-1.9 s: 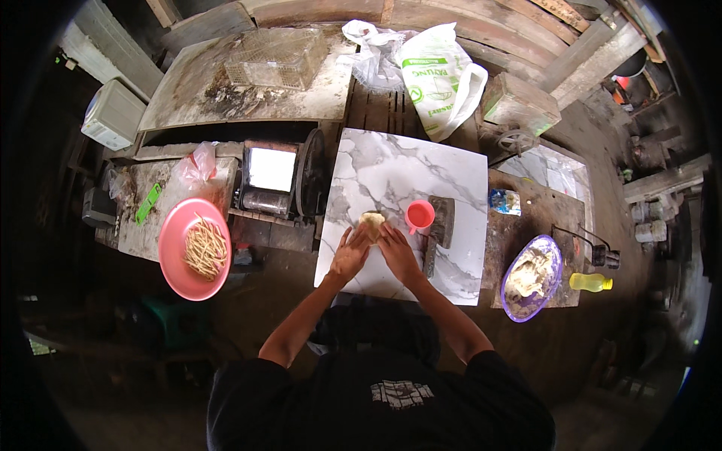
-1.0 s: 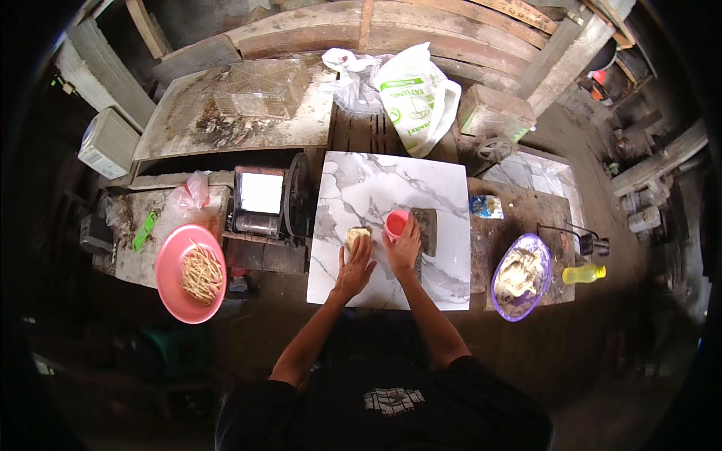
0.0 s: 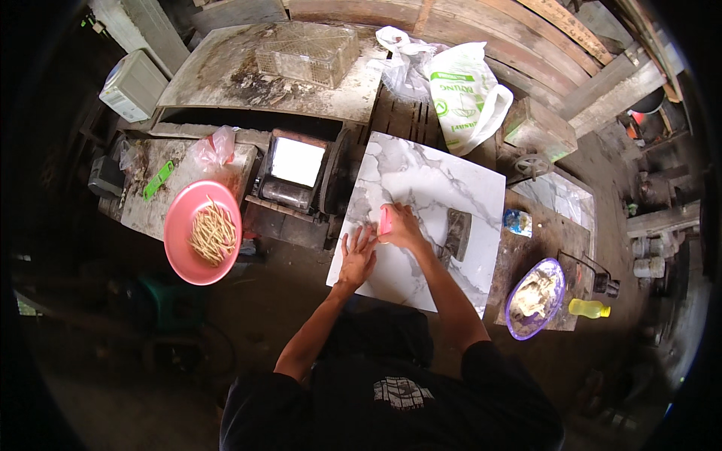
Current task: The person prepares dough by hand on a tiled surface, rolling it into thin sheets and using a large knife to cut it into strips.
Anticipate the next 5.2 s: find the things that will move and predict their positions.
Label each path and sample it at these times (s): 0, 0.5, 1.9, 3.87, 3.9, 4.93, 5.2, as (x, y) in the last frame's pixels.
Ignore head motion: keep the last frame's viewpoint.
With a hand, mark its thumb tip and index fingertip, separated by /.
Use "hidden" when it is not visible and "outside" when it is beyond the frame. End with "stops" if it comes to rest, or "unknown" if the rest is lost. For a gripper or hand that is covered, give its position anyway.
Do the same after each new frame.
small pink plastic cup: (388, 220) (397, 228) hidden hidden hidden (369, 207) (363, 222)
left hand: (372, 258)/(376, 240) (375, 262)/(381, 251) (373, 255)/(373, 235) (366, 248)/(351, 219) (367, 248)/(351, 220) (350, 239)/(347, 220) (346, 240)/(343, 221)
right hand: (382, 238)/(384, 212) (391, 245)/(397, 219) (380, 234)/(380, 226) (360, 239)/(362, 233) (359, 238)/(362, 233) (362, 214)/(366, 209) (358, 226)/(363, 222)

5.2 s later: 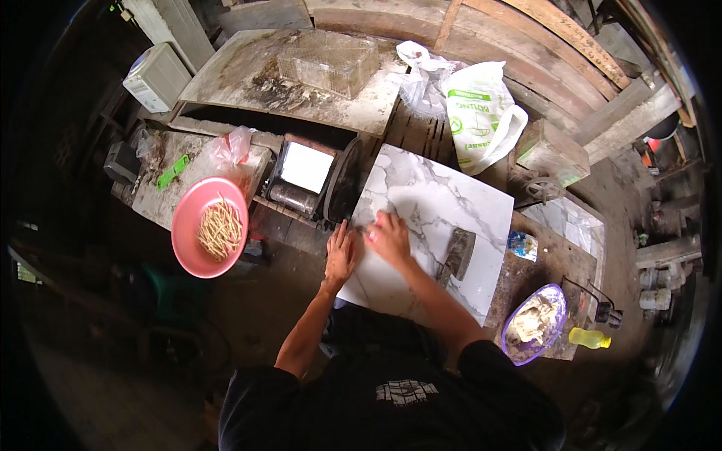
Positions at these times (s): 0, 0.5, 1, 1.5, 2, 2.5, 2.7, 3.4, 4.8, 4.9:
small pink plastic cup: (373, 235) (376, 229) (381, 222) (385, 215) (393, 247) (394, 239) (394, 252) (394, 243) (383, 232) (382, 223)
left hand: (354, 251)/(353, 231) (355, 252)/(355, 233) (357, 251)/(358, 232) (357, 247)/(358, 228) (383, 256)/(385, 230) (379, 267)/(382, 248) (377, 276)/(381, 260) (376, 268)/(382, 256) (376, 277)/(382, 261) (375, 274)/(381, 258)
right hand: (368, 238)/(373, 234) (368, 237)/(374, 233) (370, 236)/(375, 231) (375, 218)/(381, 218) (385, 257)/(390, 237) (385, 254)/(387, 242) (388, 268)/(387, 256) (393, 267)/(386, 258) (378, 239)/(374, 228) (379, 231)/(374, 217)

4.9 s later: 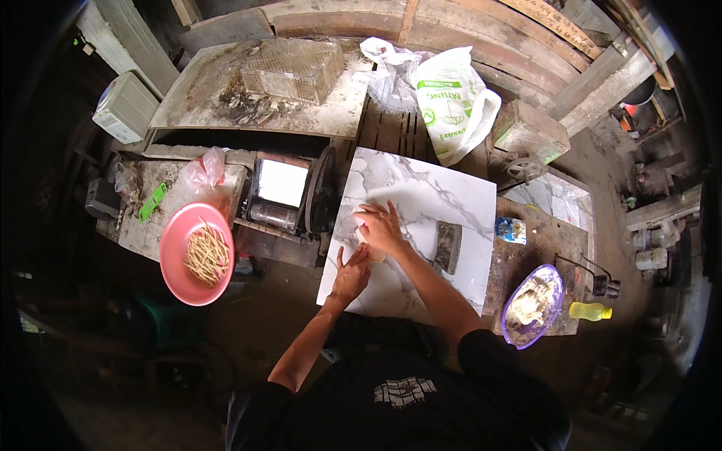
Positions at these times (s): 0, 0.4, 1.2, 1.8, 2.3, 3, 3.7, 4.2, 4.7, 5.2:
small pink plastic cup: (364, 224) (378, 241) (378, 242) (377, 243) hidden hidden (386, 256) (391, 224) (385, 252) (387, 244)
left hand: (365, 275)/(369, 259) (364, 267)/(367, 255) (364, 263)/(363, 244) (365, 258)/(361, 236) (370, 261)/(365, 240) (351, 275)/(350, 255) (367, 267)/(376, 250) (363, 263)/(371, 248) (360, 263)/(369, 248) (353, 267)/(360, 251)
right hand: (362, 232)/(355, 220) (380, 256)/(379, 233) (359, 229)/(360, 219) (376, 249)/(378, 241) (365, 226)/(365, 209) (367, 247)/(369, 238) (383, 271)/(389, 256) (388, 233)/(397, 224) (377, 267)/(388, 250) (379, 257)/(391, 243)

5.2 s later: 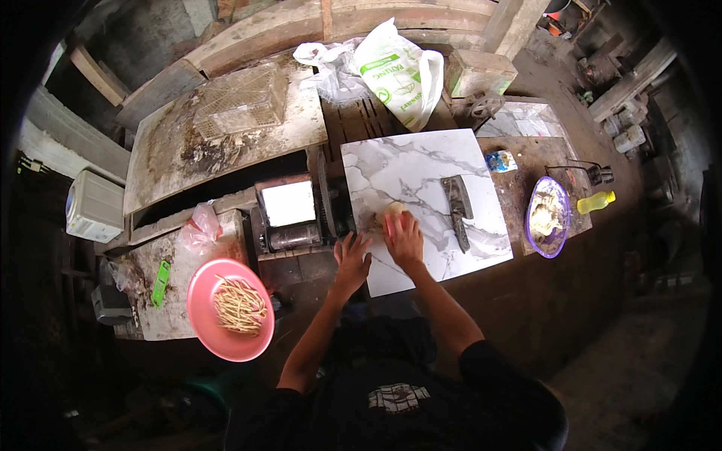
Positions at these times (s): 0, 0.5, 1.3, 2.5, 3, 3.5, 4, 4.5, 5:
small pink plastic cup: (393, 224) (430, 216) (420, 193) stops
small piece of pale dough: (394, 215) (394, 215) hidden (378, 229) (382, 234) (375, 193) (383, 220) (378, 220) (378, 224)
left hand: (370, 259)/(370, 241) (389, 243)/(385, 226) (383, 239)/(371, 219) (360, 230)/(354, 213) (365, 229)/(365, 224) (361, 206)/(360, 198) (375, 251)/(373, 234) (370, 236)/(366, 216) (374, 248)/(368, 227)
right hand: (388, 240)/(394, 222) (438, 218)/(436, 214) (404, 205)/(409, 190) (361, 221)/(359, 212) (370, 227)/(366, 221) (371, 201)/(369, 199) (392, 244)/(385, 235) (379, 235)/(370, 216) (382, 247)/(373, 225)

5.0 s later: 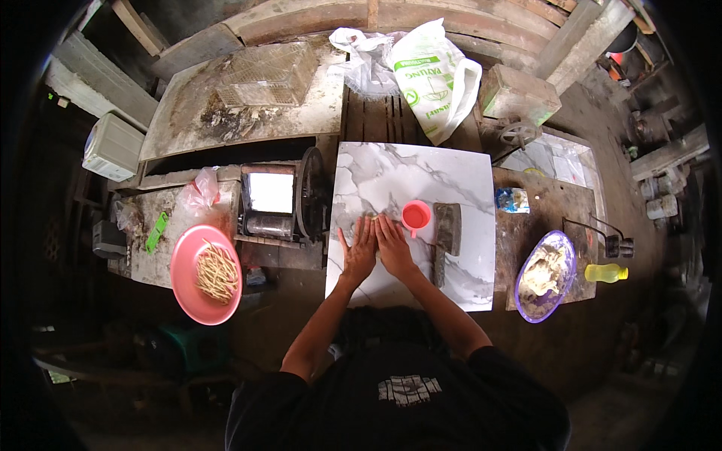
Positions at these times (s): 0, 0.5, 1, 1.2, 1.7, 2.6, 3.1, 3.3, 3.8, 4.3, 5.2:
small piece of pale dough: (373, 229) (374, 226) (375, 229) (371, 226) (374, 226) (380, 226) (377, 221) (376, 218) (378, 216) stops
left hand: (373, 248)/(373, 225) (371, 242)/(368, 220) (376, 243)/(371, 221) (373, 244)/(365, 223) (379, 269)/(381, 251) (376, 253)/(375, 232) (377, 239)/(374, 220) (375, 237)/(374, 217) (372, 233)/(370, 215) (375, 231)/(373, 213) (382, 239)/(380, 220)
right hand: (381, 249)/(378, 225) (385, 245)/(380, 220) (381, 248)/(378, 221) (378, 243)/(377, 221) (365, 233)/(372, 209) (383, 246)/(387, 226) (380, 236)/(380, 217) (380, 238)/(380, 217) (377, 245)/(376, 221) (376, 239)/(378, 218) (387, 240)/(383, 219)

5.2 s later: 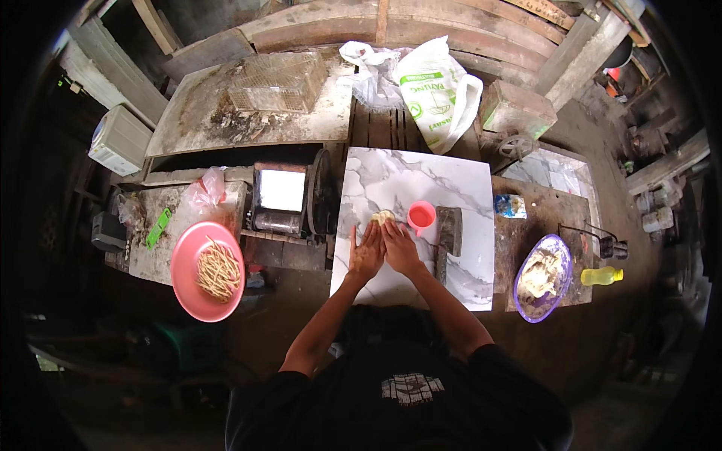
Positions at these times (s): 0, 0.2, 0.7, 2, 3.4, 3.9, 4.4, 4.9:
left hand: (382, 248)/(380, 230) (380, 254)/(377, 236) (374, 272)/(374, 248) (365, 266)/(368, 249) unknown
right hand: (387, 251)/(384, 230) (385, 255)/(385, 234) (384, 264)/(384, 246) (371, 265)/(377, 244) (379, 254)/(377, 237) (385, 266)/(381, 244) (385, 255)/(388, 231) (392, 269)/(386, 250)

